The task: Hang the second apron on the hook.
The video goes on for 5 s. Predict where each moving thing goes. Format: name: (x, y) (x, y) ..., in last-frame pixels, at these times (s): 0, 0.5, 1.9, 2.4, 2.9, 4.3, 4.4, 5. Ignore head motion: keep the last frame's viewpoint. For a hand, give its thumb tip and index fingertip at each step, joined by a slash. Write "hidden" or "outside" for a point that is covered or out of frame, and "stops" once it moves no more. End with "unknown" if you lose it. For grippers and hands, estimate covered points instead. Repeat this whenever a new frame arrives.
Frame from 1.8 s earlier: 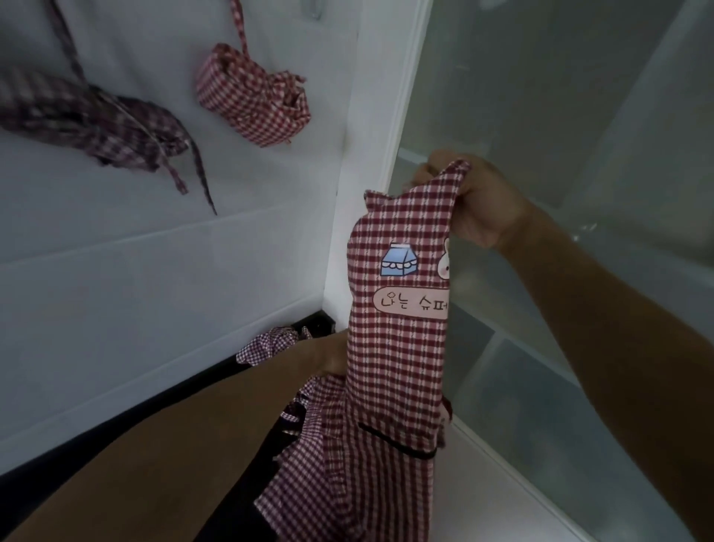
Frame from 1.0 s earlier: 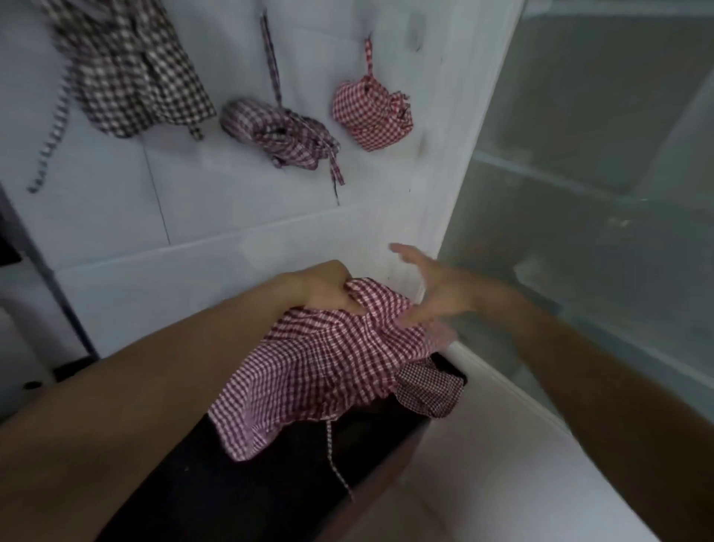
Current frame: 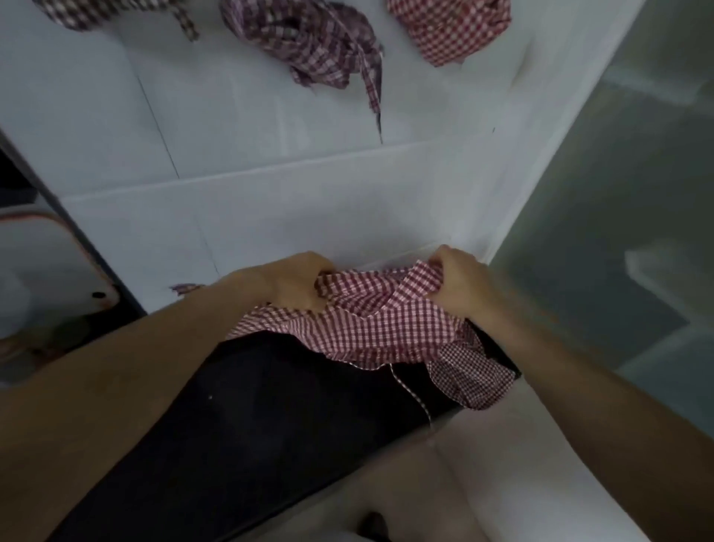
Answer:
red and white checked apron with cartoon patch: (357, 324) (361, 342) (309, 371) (321, 379) (323, 372) (315, 305) (314, 302) (329, 293)
left hand: (325, 309)/(334, 291) (317, 306)/(313, 290) (273, 293)/(289, 304) (291, 347)/(281, 349) (279, 339)/(271, 340) (276, 233)/(275, 246) (279, 229)/(277, 240) (217, 254)/(211, 252)
right hand: (418, 289)/(429, 266) (386, 303)/(393, 292) (330, 327)/(318, 326) (334, 332)/(331, 328) (340, 297)/(354, 291) (335, 248)/(326, 251) (324, 257)/(318, 253) (326, 227)/(330, 239)

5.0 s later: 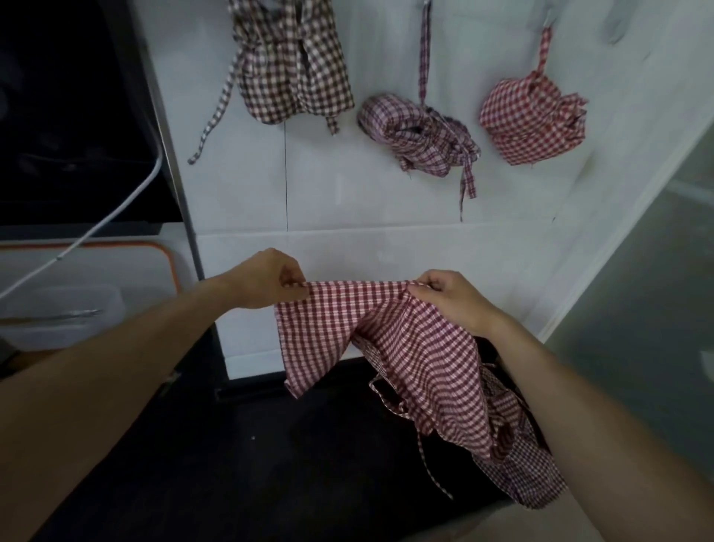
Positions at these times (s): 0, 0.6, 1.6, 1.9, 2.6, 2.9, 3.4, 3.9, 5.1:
red and white checked apron with cartoon patch: (402, 346) (321, 366) (349, 449) (413, 515) outside (342, 539) (293, 479) (307, 494) (306, 473)
left hand: (308, 297)/(303, 294) (261, 230)/(261, 231) (240, 224)/(262, 240) (240, 372)/(237, 376) (222, 447)/(215, 472) (185, 420)/(175, 441) (163, 394)/(156, 392) (329, 448)/(330, 405) (349, 467)/(327, 420)
right hand: (407, 286)/(407, 297) (410, 379)/(421, 382) (444, 434)/(446, 458) (526, 377)/(519, 401) outside (454, 452)/(476, 453) (373, 380)/(377, 390) (338, 398)/(345, 405) (431, 388)/(434, 393)

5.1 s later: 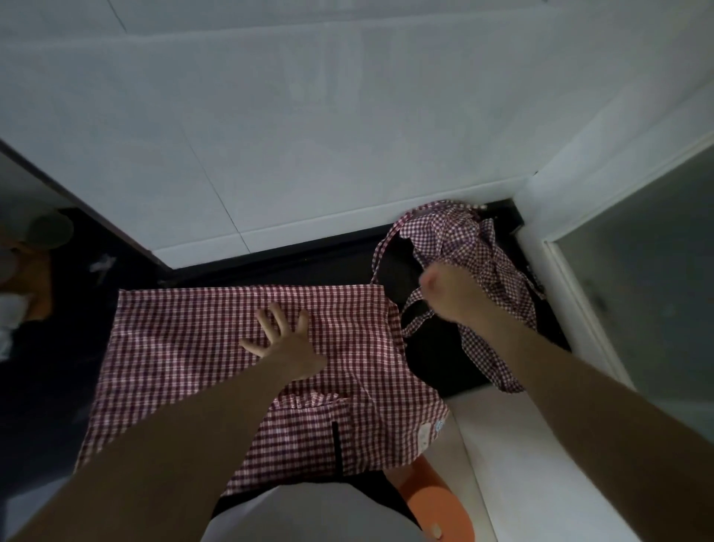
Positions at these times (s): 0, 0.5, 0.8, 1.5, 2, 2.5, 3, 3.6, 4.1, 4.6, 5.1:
red and white checked apron with cartoon patch: (273, 374) (274, 361) (245, 365) (251, 361) (251, 365) (260, 369) (271, 374) (287, 374) (299, 375) (290, 372) (277, 379)
left hand: (324, 360)/(301, 309) (351, 363)/(347, 306) (332, 394)/(327, 314) (331, 393)/(323, 313) (333, 378)/(306, 305) (335, 360)/(308, 298) (373, 372)/(331, 319) (378, 361)/(353, 312) (376, 366)/(364, 326) (343, 390)/(325, 393) (320, 474)/(323, 397)
right hand: (424, 284)/(427, 292) (359, 349)/(395, 337) (365, 372)/(378, 372) (491, 284)/(505, 282) (527, 252)/(536, 231) (455, 318)/(477, 312) (451, 347)/(467, 358) (436, 362)/(437, 345) (427, 355)/(432, 352) (365, 429)/(358, 392) (350, 481)/(334, 424)

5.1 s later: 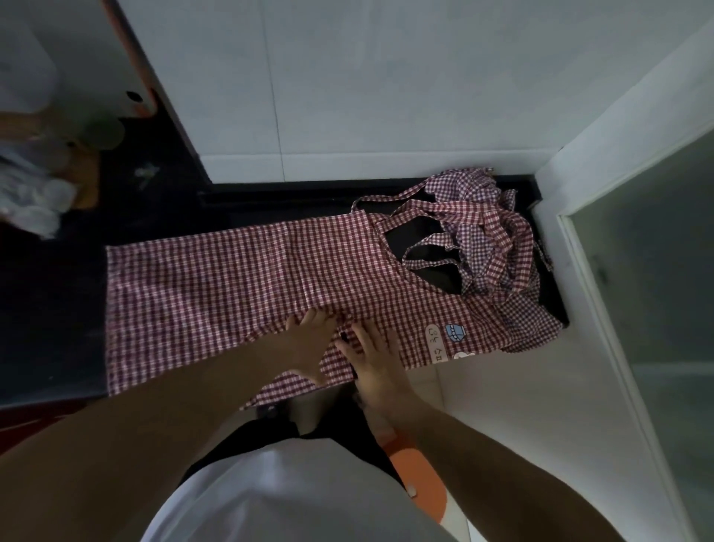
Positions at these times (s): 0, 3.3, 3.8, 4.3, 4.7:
red and white checked apron with cartoon patch: (296, 296) hidden (267, 290) (234, 277) (250, 277)

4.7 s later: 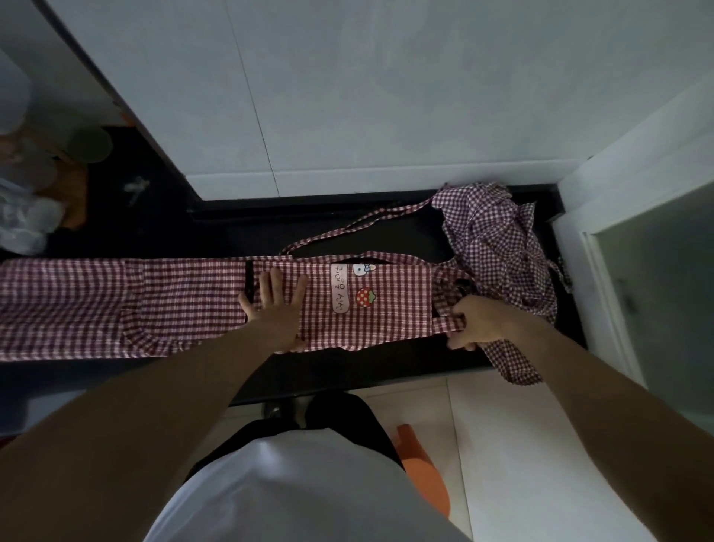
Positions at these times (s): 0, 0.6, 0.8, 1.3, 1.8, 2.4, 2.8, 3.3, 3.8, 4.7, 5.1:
red and white checked apron with cartoon patch: (240, 304) (240, 303) (235, 303) (236, 304) (233, 307) (234, 302) (241, 300) (242, 315) (246, 311) (233, 313) (213, 309)
left hand: (307, 345)/(297, 274) (299, 347)/(294, 275) (300, 348)/(295, 275) (302, 349)/(297, 270) (273, 367)/(291, 285) (269, 326)/(279, 301) (211, 331)/(218, 306) (196, 303)/(166, 311) (171, 303)/(147, 303) (301, 312)/(260, 287) (291, 315)/(246, 284)
right hand: (452, 347)/(458, 341) (501, 262)/(490, 262) (506, 272)/(500, 261) (363, 293)/(358, 283) (320, 344)/(317, 298) (299, 347)/(287, 302) (282, 309)/(288, 310) (308, 301)/(325, 312) (318, 294)/(329, 311) (330, 303)/(337, 311) (373, 300)/(392, 316)

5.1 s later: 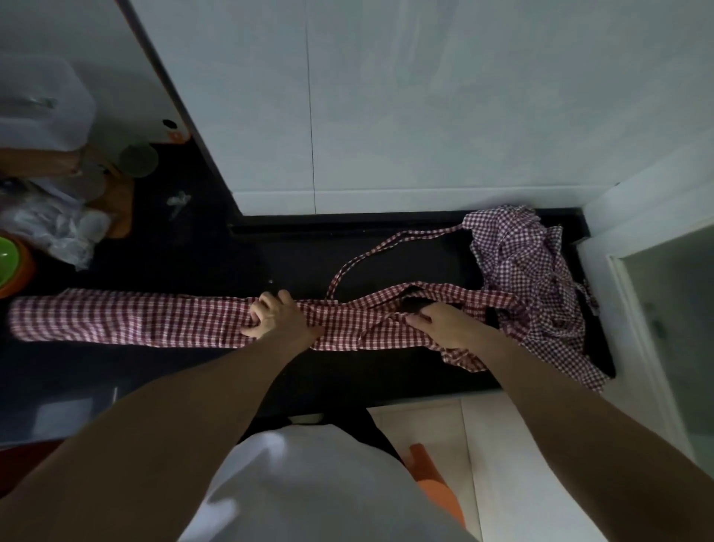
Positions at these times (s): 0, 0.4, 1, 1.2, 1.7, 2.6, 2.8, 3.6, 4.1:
red and white checked apron with cartoon patch: (251, 321) (235, 323) (214, 323) (210, 324) (214, 322) (289, 322) (287, 323) (294, 328) (295, 328)
left hand: (324, 329)/(280, 298) (309, 332)/(262, 297) (291, 335)/(245, 297) (291, 334)/(244, 295) (292, 336)/(248, 297) (422, 336)/(412, 288) (420, 316)/(419, 300) (437, 321)/(419, 329) (439, 330)/(439, 315)
right hand: (405, 317)/(425, 333) (451, 331)/(457, 338) (526, 304)/(511, 301) (522, 321)/(513, 321) (517, 314)/(509, 310) (499, 301)/(487, 300) (493, 293)/(483, 287) (498, 304)/(498, 299) (481, 299)/(481, 311)

